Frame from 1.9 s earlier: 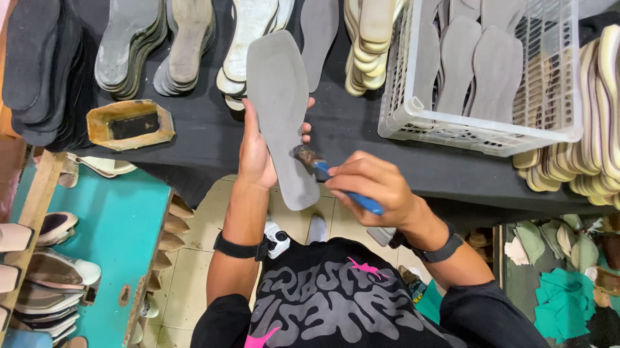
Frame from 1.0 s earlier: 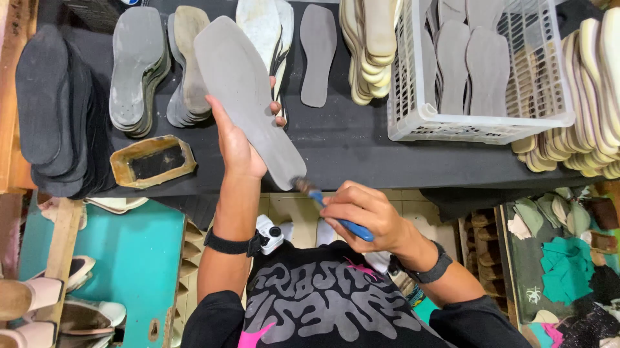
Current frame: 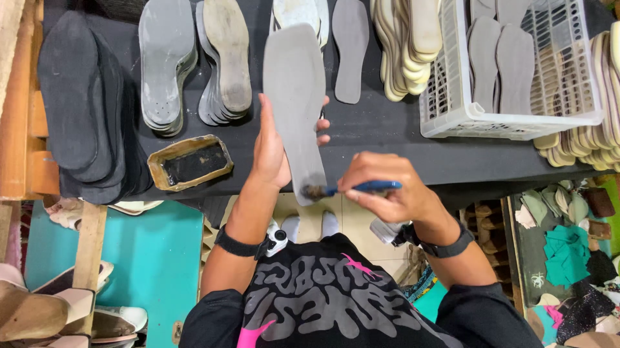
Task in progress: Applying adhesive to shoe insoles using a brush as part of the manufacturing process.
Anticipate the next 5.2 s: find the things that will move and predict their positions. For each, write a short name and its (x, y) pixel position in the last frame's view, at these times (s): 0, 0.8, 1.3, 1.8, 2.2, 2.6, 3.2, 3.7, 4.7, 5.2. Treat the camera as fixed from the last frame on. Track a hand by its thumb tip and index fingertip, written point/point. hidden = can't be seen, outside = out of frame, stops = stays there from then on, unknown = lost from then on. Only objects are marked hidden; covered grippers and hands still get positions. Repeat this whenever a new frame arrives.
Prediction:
gray insole: (296, 112) (283, 118) (283, 120) (282, 122) (302, 143) (300, 152) (303, 155) (302, 154) (295, 158) (311, 155)
blue-handled brush: (351, 189) (332, 207) (339, 207) (317, 207) (339, 164) (324, 201) (326, 190) (332, 187) (332, 178) (361, 171)
left hand: (259, 96)/(314, 89) (246, 98)/(301, 95) (244, 95)/(300, 94) (247, 99)/(299, 99) (272, 120)/(318, 121) (272, 123)/(317, 127) (278, 126)/(319, 132) (273, 123)/(318, 128) (274, 123)/(314, 135) (292, 122)/(323, 134)
right hand: (348, 193)/(348, 190) (327, 217)/(324, 212) (337, 212)/(337, 210) (314, 215)/(311, 212) (336, 165)/(337, 160) (322, 206)/(318, 201) (323, 200)/(317, 196) (327, 192)/(326, 185) (329, 188)/(328, 181) (360, 175)/(362, 168)

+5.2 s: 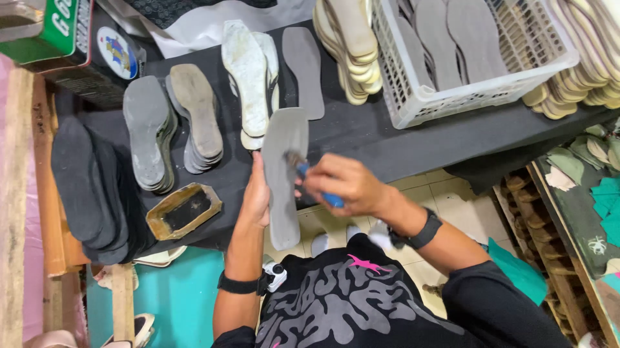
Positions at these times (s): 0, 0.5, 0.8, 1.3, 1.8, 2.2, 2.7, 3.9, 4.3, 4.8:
gray insole: (283, 177) (312, 163) (331, 162) (361, 160) (389, 159) (397, 157) (403, 150) (377, 147) (351, 162) (291, 179)
blue-handled brush: (314, 179) (363, 169) (403, 131) (430, 150) (457, 157) (470, 136) (479, 133) (440, 147) (408, 112) (343, 165)
left hand: (254, 154)/(290, 154) (284, 139)/(319, 136) (305, 138)/(337, 142) (337, 136)/(365, 142) (366, 134)/(391, 134) (376, 133)/(396, 135) (380, 126)/(407, 131) (353, 129)/(380, 124) (324, 149)/(353, 140) (257, 174)/(296, 156)
right hand: (316, 183)/(311, 177) (361, 178)/(361, 169) (399, 137)/(403, 129) (427, 153)/(428, 144) (453, 164)/(452, 158) (473, 141)/(473, 131) (477, 139)/(479, 130) (437, 156)/(436, 149) (407, 114)/(408, 107) (340, 178)/(338, 172)

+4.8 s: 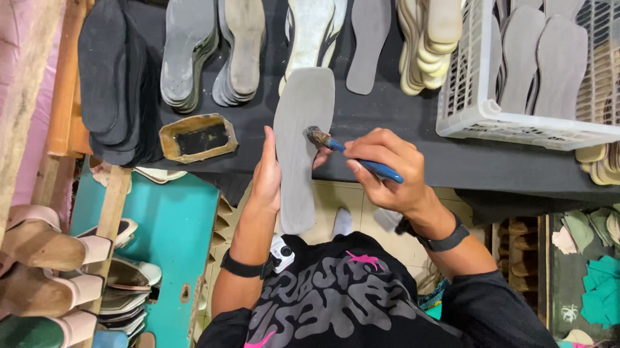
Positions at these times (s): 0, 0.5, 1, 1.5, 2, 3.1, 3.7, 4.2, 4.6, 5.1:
gray insole: (298, 148) (263, 141) (248, 147) (217, 137) (209, 132) (149, 166) (197, 154) (313, 169) (430, 182) (565, 177)
blue-handled brush: (355, 156) (286, 188) (243, 210) (222, 207) (207, 203) (205, 124) (219, 123) stops
left hand: (265, 128)/(312, 126) (225, 120)/(280, 117) (211, 123)/(265, 123) (171, 119)/(231, 113) (161, 117)/(222, 107) (107, 163)/(154, 142) (160, 142)/(209, 134) (290, 138)/(332, 147) (420, 147)/(446, 161) (569, 135)/(574, 158)
right hand: (347, 167)/(347, 160) (286, 197)/(282, 191) (248, 218)/(235, 211) (225, 215)/(215, 210) (209, 215)/(197, 207) (215, 143)/(194, 131) (230, 168)/(222, 151) (366, 192)/(363, 183) (489, 211)/(485, 202) (609, 183)/(618, 162)

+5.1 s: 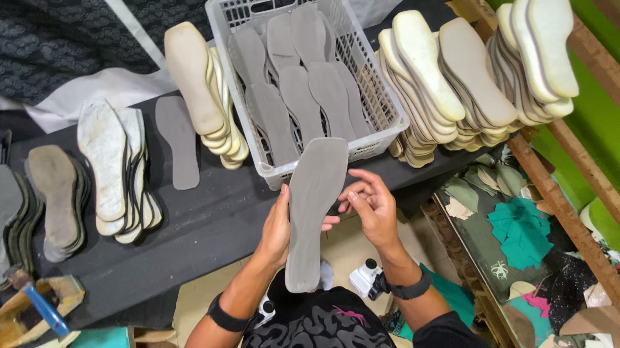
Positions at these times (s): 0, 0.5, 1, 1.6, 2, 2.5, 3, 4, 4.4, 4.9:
gray insole: (311, 211) (246, 109) outside (273, 9) (268, 66) (247, 89) (248, 86) (250, 87) (247, 85) (234, 87)
left hand: (282, 185)/(318, 187) (191, 94)/(251, 103) outside outside (217, 5)/(217, 12) (200, 14)/(198, 26) (227, 36)/(227, 50) (236, 58)/(232, 70) (232, 45)/(229, 57) unknown
right hand: (351, 193)/(352, 171) (296, 75)/(296, 50) unknown

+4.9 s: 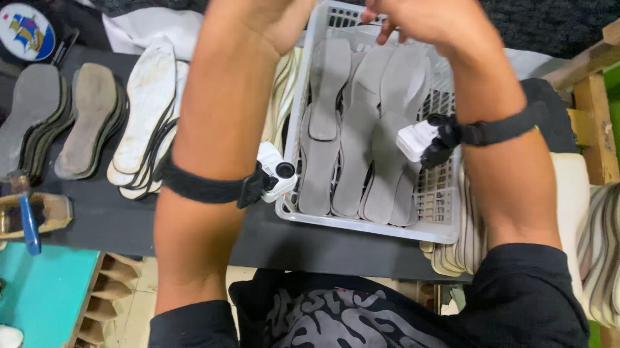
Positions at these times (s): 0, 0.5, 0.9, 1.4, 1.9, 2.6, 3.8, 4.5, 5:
blue-handled brush: (27, 214) (27, 214) (27, 214) (27, 214) (27, 214) (27, 214) (13, 205) (21, 214) (31, 210)
gray insole: (226, 114) (226, 114) (226, 114) (224, 102) (159, 83) outside outside outside (8, 243)
right hand: (370, 3)/(365, 9) (342, 104)/(325, 98) (142, 151)/(147, 146) (201, 131)/(230, 124) (143, 134)/(174, 119) (3, 280)/outside (18, 221)/outside (13, 219)/(4, 212) (24, 216)/(14, 211)

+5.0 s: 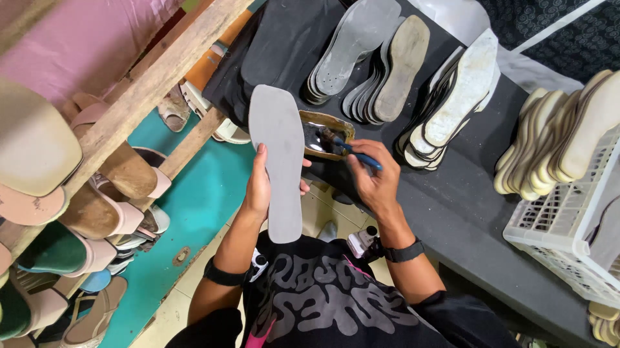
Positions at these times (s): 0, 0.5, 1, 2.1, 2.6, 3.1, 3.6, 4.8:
blue-handled brush: (351, 152) (389, 153) (368, 152) (425, 152) (439, 151) (454, 155) (460, 162) (455, 214)
gray insole: (281, 161) (283, 148) (287, 154) (322, 155) (342, 167) (342, 165) (345, 166) (379, 203)
left hand: (258, 146)/(300, 150) (248, 136)/(301, 131) (250, 130)/(302, 125) (297, 123)/(344, 132) (334, 143)/(358, 158) (330, 135)/(364, 151) (336, 135)/(369, 151) (367, 179)/(395, 191)
right hand: (350, 157)/(354, 150) (381, 157)/(393, 152) (361, 157)/(363, 151) (426, 152)/(432, 147) (432, 145)/(436, 145) (440, 149)/(443, 148) (451, 154)/(452, 154) (436, 214)/(449, 218)

